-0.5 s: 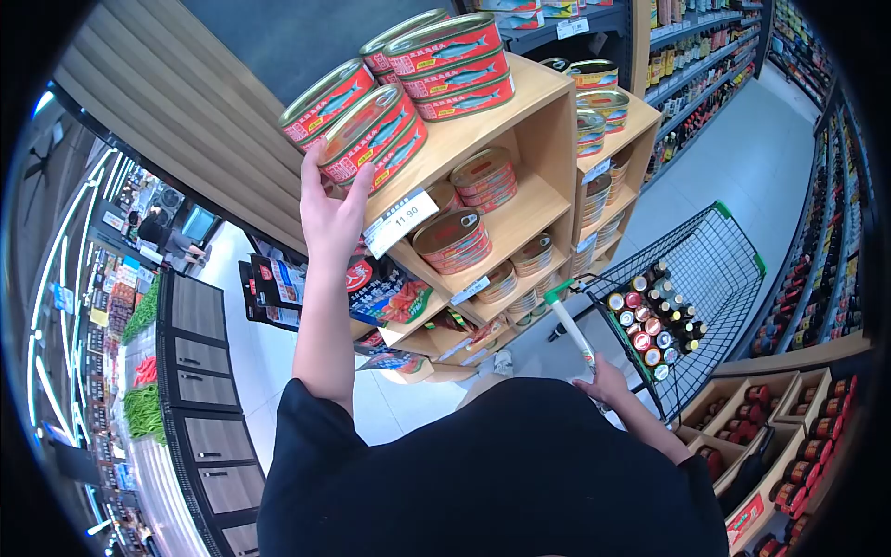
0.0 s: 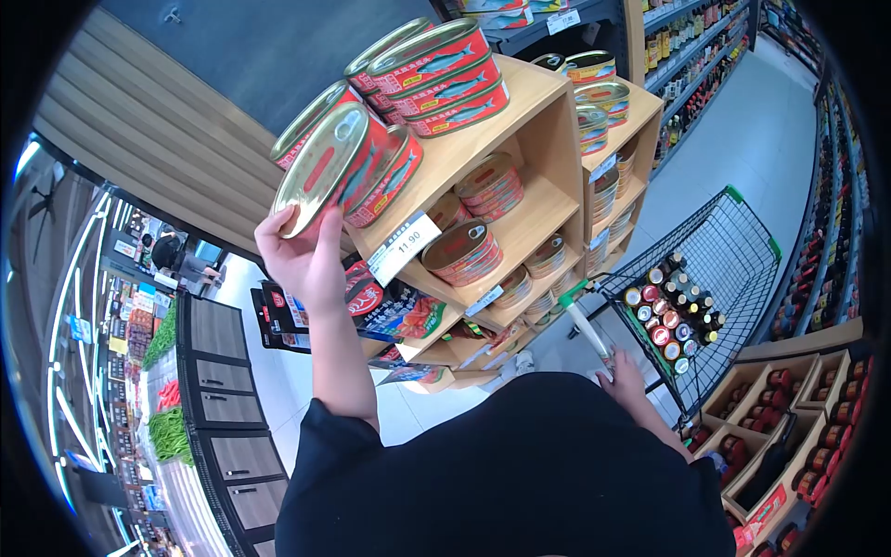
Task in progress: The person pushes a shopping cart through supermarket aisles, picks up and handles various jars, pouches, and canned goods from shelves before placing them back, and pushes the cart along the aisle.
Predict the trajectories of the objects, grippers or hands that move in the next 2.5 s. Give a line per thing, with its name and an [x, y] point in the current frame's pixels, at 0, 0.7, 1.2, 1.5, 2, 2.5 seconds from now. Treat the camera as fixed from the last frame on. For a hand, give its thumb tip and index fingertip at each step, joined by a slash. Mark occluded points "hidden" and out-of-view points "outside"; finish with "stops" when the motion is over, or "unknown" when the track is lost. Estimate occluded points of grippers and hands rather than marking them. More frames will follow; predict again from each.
red oval fish can with gold lid: [329, 170] [361, 215] [351, 166] [356, 159] stops
wire shopping cart with green trim: [679, 301] [650, 305] [650, 305] [650, 305] [683, 294] [696, 303]
left hand: [336, 220]/[292, 207] [358, 243]/[311, 212] [336, 202]/[310, 181] [356, 203]/[314, 178] [538, 331]/[542, 309] [588, 363]/[604, 335]
right hand: [598, 367]/[615, 340] [392, 222]/[369, 164] [387, 165]/[367, 131] [464, 188]/[449, 149] [614, 385]/[628, 367] [653, 413]/[655, 427]

